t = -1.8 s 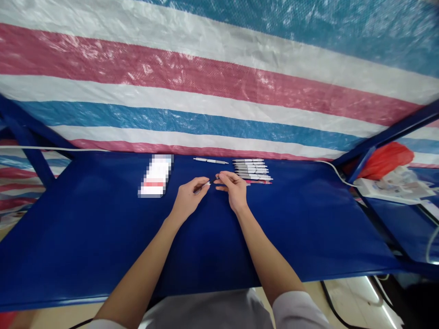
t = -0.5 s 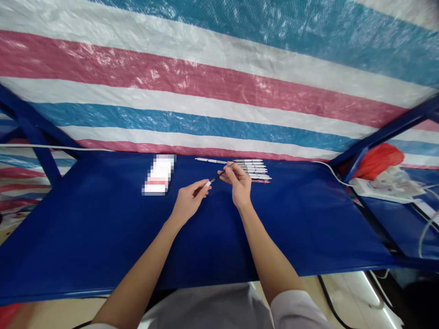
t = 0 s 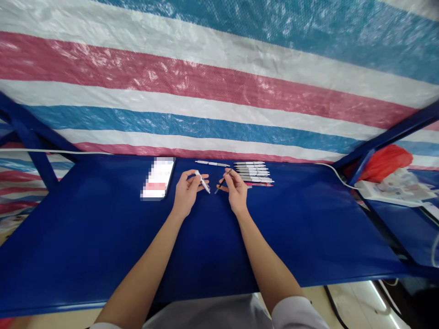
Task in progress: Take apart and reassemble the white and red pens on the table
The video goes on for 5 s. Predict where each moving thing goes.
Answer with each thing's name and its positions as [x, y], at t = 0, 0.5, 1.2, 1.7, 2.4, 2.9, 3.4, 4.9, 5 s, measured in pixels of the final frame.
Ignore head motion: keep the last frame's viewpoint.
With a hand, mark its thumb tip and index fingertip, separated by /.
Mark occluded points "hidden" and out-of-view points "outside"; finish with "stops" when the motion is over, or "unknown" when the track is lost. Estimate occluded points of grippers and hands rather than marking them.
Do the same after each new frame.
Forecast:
white pen barrel: [202, 182] [203, 182] [207, 183] [205, 183] [200, 180] [200, 180] [200, 181] [208, 190] [207, 190]
thin dark ink refill: [222, 182] [221, 181] [220, 181] [219, 181] [223, 181] [223, 183] [220, 181] [214, 175] [213, 175]
left hand: [201, 175]/[198, 173] [204, 179]/[199, 172] [210, 184]/[209, 182] [210, 184]/[204, 185] [201, 177]/[196, 170] [200, 177]/[197, 168] [203, 179]/[200, 169] [212, 188]/[212, 181] [212, 188]/[212, 182]
right hand: [227, 176]/[225, 169] [224, 175]/[223, 172] [225, 175]/[221, 172] [222, 176]/[220, 175] [230, 172]/[228, 167] [230, 173]/[228, 168] [223, 177]/[222, 174] [215, 170]/[215, 168] [214, 172]/[213, 171]

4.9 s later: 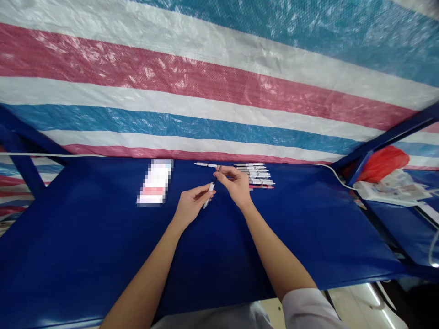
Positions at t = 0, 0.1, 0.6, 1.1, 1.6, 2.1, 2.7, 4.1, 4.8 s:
white pen barrel: [209, 195] [208, 195] [207, 195] [210, 193] [210, 194] [210, 195] [204, 194] [202, 187] [205, 190]
grey pen grip with tip: [251, 190] [251, 190] [251, 190] [251, 190] [251, 190] [249, 194] [233, 193] [226, 174] [236, 166]
right hand: [216, 174]/[216, 171] [215, 176]/[214, 174] [224, 183]/[221, 175] [247, 192]/[239, 189] [244, 191]/[237, 190] [240, 191]/[234, 187] [226, 182]/[223, 177] [230, 170]/[232, 168] [241, 165]/[242, 165]

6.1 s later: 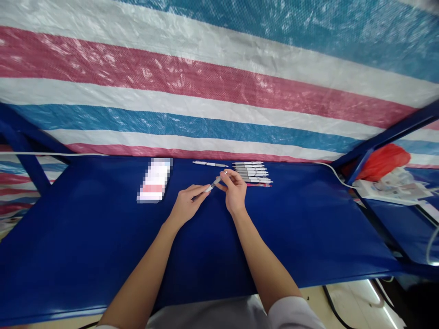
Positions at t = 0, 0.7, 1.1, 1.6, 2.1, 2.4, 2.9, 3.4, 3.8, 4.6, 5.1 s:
white pen barrel: [206, 190] [214, 183] [213, 188] stops
right hand: [222, 174]/[224, 171] [230, 172]/[233, 173] [229, 174]/[229, 172] [228, 174]/[232, 178] [229, 175]/[232, 178] [229, 175]/[232, 176] [230, 174]/[235, 179] [227, 176]/[229, 176] stops

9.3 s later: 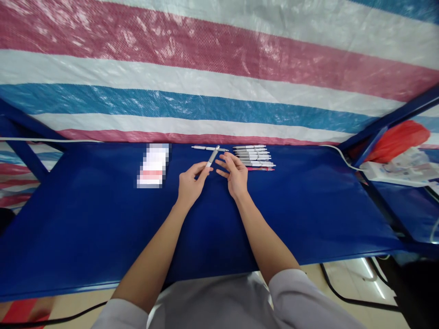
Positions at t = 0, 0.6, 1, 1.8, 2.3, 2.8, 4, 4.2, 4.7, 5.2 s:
white pen barrel: [208, 165] [207, 165] [209, 163] [240, 168] [236, 163] [236, 163] [235, 164] [236, 163] [234, 165] [234, 169]
grey pen grip with tip: [214, 154] [181, 158] [182, 161] [222, 170] [219, 164] [220, 163] [219, 165] [221, 163] [219, 165] [219, 170]
left hand: [210, 168]/[210, 163] [202, 162]/[199, 163] [191, 160]/[195, 161] [207, 175]/[208, 166] [211, 179]/[208, 164] [212, 180]/[208, 165] [212, 180]/[208, 165] [212, 180]/[208, 165] [211, 179]/[207, 164] [217, 173]/[222, 167]
right hand: [226, 157]/[225, 153] [212, 170]/[211, 165] [215, 167]/[215, 162] [262, 160]/[250, 167] [257, 158]/[251, 165] [258, 159]/[253, 164] [256, 159]/[251, 165] [257, 159]/[251, 164] [260, 161]/[250, 166] [261, 163]/[248, 171]

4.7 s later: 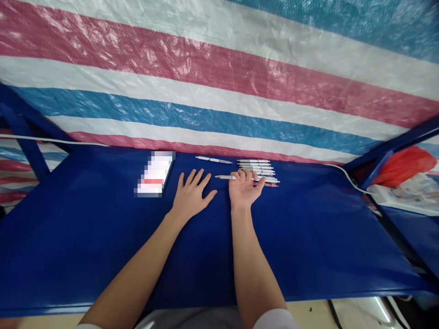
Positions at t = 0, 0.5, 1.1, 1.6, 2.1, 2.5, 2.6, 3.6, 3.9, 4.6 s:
white pen barrel: [239, 178] [238, 182] [222, 187] [224, 192] [262, 187] [262, 186] [262, 185] [268, 189] stops
grey pen grip with tip: [223, 177] [223, 182] hidden hidden [245, 186] [246, 185] [246, 184] [249, 185] stops
left hand: [214, 190]/[210, 175] [221, 185]/[226, 180] [213, 191]/[214, 187] [216, 197]/[217, 185] [218, 195]/[215, 180] [218, 195]/[214, 180] unknown
right hand: [266, 176]/[255, 180] [267, 178]/[254, 185] [224, 196]/[214, 187] [229, 196]/[221, 194] [257, 190]/[249, 186] [259, 189]/[252, 187] [258, 189]/[252, 186] [246, 190]/[238, 186] [218, 192]/[214, 182] [213, 191]/[210, 180]

